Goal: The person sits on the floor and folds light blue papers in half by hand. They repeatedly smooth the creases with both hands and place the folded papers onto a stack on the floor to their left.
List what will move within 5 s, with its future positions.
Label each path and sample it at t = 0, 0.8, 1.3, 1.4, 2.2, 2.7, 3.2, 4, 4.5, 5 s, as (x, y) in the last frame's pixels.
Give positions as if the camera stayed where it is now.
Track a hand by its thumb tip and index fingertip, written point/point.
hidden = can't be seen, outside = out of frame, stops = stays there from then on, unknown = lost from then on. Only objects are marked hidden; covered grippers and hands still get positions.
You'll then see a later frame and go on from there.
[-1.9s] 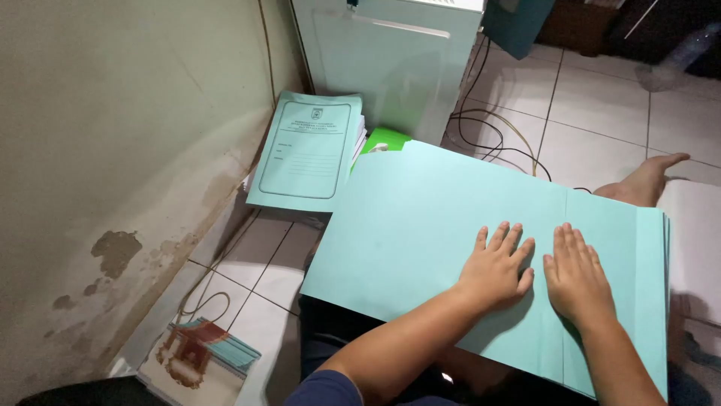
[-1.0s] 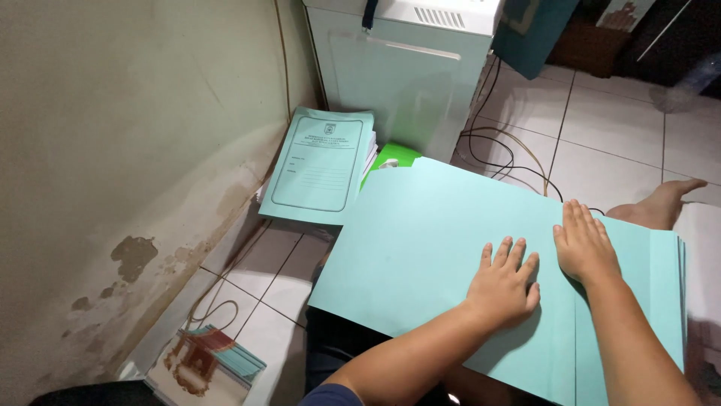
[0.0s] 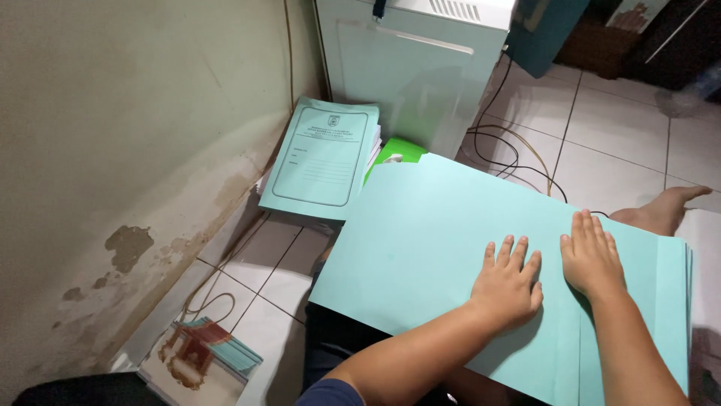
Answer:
light blue paper folder: (453, 274) (454, 273) (453, 272) (465, 271) (486, 267) (477, 270) (474, 272) stops
left hand: (538, 286)/(538, 251) (535, 284)/(539, 251) (536, 280)/(544, 259) (543, 283)/(553, 267) (466, 269)/(458, 263) (441, 278)/(438, 244) (442, 274)/(437, 256) (490, 235)/(473, 205) (484, 247)/(468, 213) (467, 263)/(444, 226)
right hand: (567, 236)/(580, 213) (548, 365)/(573, 335) (572, 347)/(589, 330) (600, 349)/(614, 339) (543, 345)/(546, 320) (526, 343)/(544, 307) (524, 349)/(538, 314) (515, 211)/(537, 193) (520, 286)/(548, 258) (519, 286)/(547, 259)

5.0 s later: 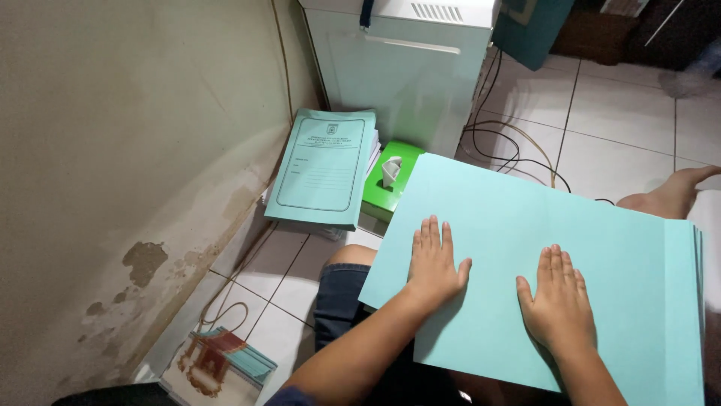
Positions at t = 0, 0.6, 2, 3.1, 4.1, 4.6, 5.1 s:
light blue paper folder: (473, 268) (479, 273) (473, 271) (468, 270) (555, 252) (477, 214) (333, 133)
left hand: (468, 259)/(444, 223) (488, 220)/(481, 196) (460, 210)/(447, 185) (458, 381)/(483, 299) (474, 333)/(495, 322) (371, 258)/(373, 238) (277, 189)/(272, 179)
right hand: (521, 279)/(549, 250) (514, 223)/(520, 199) (484, 206)/(492, 187) (465, 228)/(469, 199) (557, 364)/(539, 342) (502, 277)/(517, 290) (357, 168)/(362, 154)

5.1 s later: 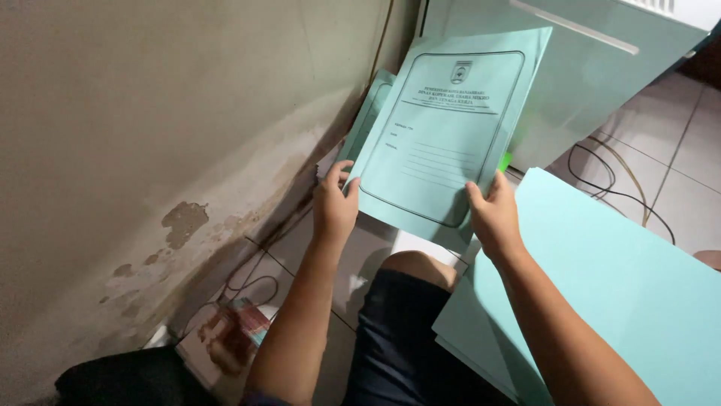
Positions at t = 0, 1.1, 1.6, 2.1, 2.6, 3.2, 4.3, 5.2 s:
light blue paper folder: (445, 130) (399, 144) (399, 153) stops
light blue paper folder: (603, 299) (603, 299) (603, 299) (603, 299) (603, 299) (579, 332) (568, 321) (499, 280)
left hand: (358, 183)/(353, 169) (346, 178)/(331, 167) (501, 290)/(492, 262) (527, 334)/(489, 271) (526, 337)/(484, 264) (484, 288)/(466, 263) (463, 281)/(452, 275) (707, 382)/outside
right hand: (467, 183)/(476, 166) (417, 175)/(452, 164) (643, 356)/(651, 331) outside outside outside outside outside

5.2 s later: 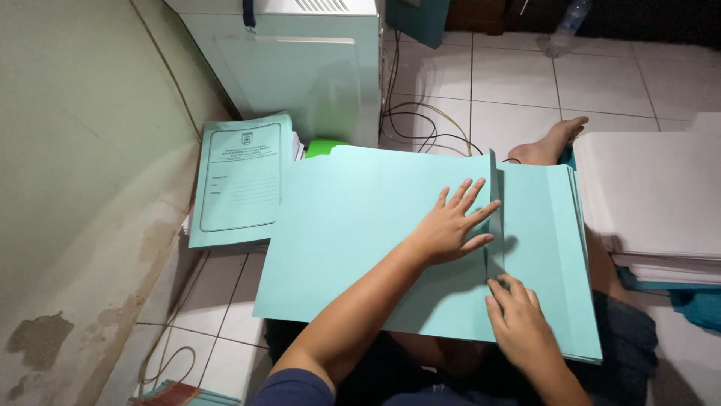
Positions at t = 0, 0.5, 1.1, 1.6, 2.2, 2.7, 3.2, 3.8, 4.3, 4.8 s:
light blue paper folder: (383, 242) (388, 242) (387, 243) (389, 243) (386, 244) (387, 243) (391, 240) (445, 243) (416, 246) (407, 244)
left hand: (490, 240)/(496, 204) (488, 230)/(481, 198) (485, 225)/(482, 197) (487, 224)/(482, 196) (479, 217)/(475, 194) (495, 226)/(471, 186) (484, 218)/(469, 192) (512, 244)/(515, 246) (382, 237)/(375, 246) (382, 252)/(368, 225)
right hand: (491, 299)/(491, 283) (484, 262)/(492, 233) (485, 207)/(487, 182) (493, 254)/(494, 224) (480, 196)/(482, 171) (494, 313)/(503, 274) (500, 290)/(515, 267) (568, 295)/(559, 246) (483, 288)/(489, 258) (471, 296)/(480, 259)

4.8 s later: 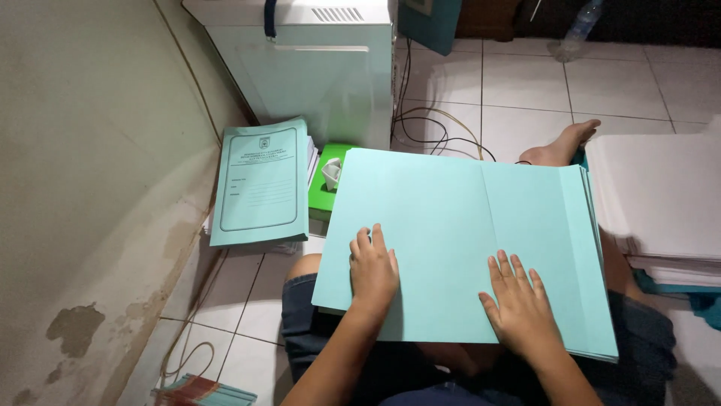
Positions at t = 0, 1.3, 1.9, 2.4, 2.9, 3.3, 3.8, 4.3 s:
light blue paper folder: (419, 246) (434, 250) (432, 255) (427, 248) (432, 253) (437, 254) (445, 255) (448, 217)
left hand: (395, 252)/(381, 226) (433, 183)/(419, 166) (408, 194)/(396, 174) (444, 290)/(432, 254) (425, 208)/(391, 182) (431, 209)/(404, 181) (454, 348)/(458, 282) (401, 286)/(410, 280)
right hand: (483, 297)/(492, 260) (488, 264)/(493, 234) (477, 221)/(484, 197) (467, 191)/(476, 166) (472, 258)/(487, 224) (466, 216)/(486, 188) (490, 190)/(479, 182) (458, 250)/(449, 248)

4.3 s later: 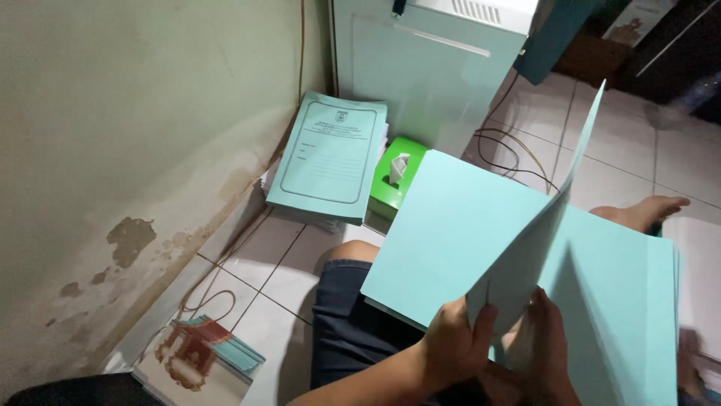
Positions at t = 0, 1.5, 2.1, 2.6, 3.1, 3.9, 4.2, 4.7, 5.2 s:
light blue paper folder: (530, 248) (337, 153) stops
light blue paper folder: (496, 242) (496, 242) (496, 242) (496, 242) (496, 242) (493, 270) (494, 270) (490, 273) (488, 277)
left hand: (487, 306)/(493, 302) (308, 208)/(283, 175) (303, 206)/(283, 176) (308, 202)/(288, 174) (481, 273)/(486, 270) (605, 319)/(622, 316) (606, 321)/(623, 319) (553, 309)/(557, 301) (408, 236)/(386, 226)
right hand: (536, 286)/(523, 280) (361, 178)/(379, 156) (358, 174)/(380, 173) (358, 154)/(379, 135) (523, 282)/(514, 267) (634, 359)/(682, 346) (632, 367)/(664, 341) (641, 368)/(650, 342) (630, 352)/(633, 333)

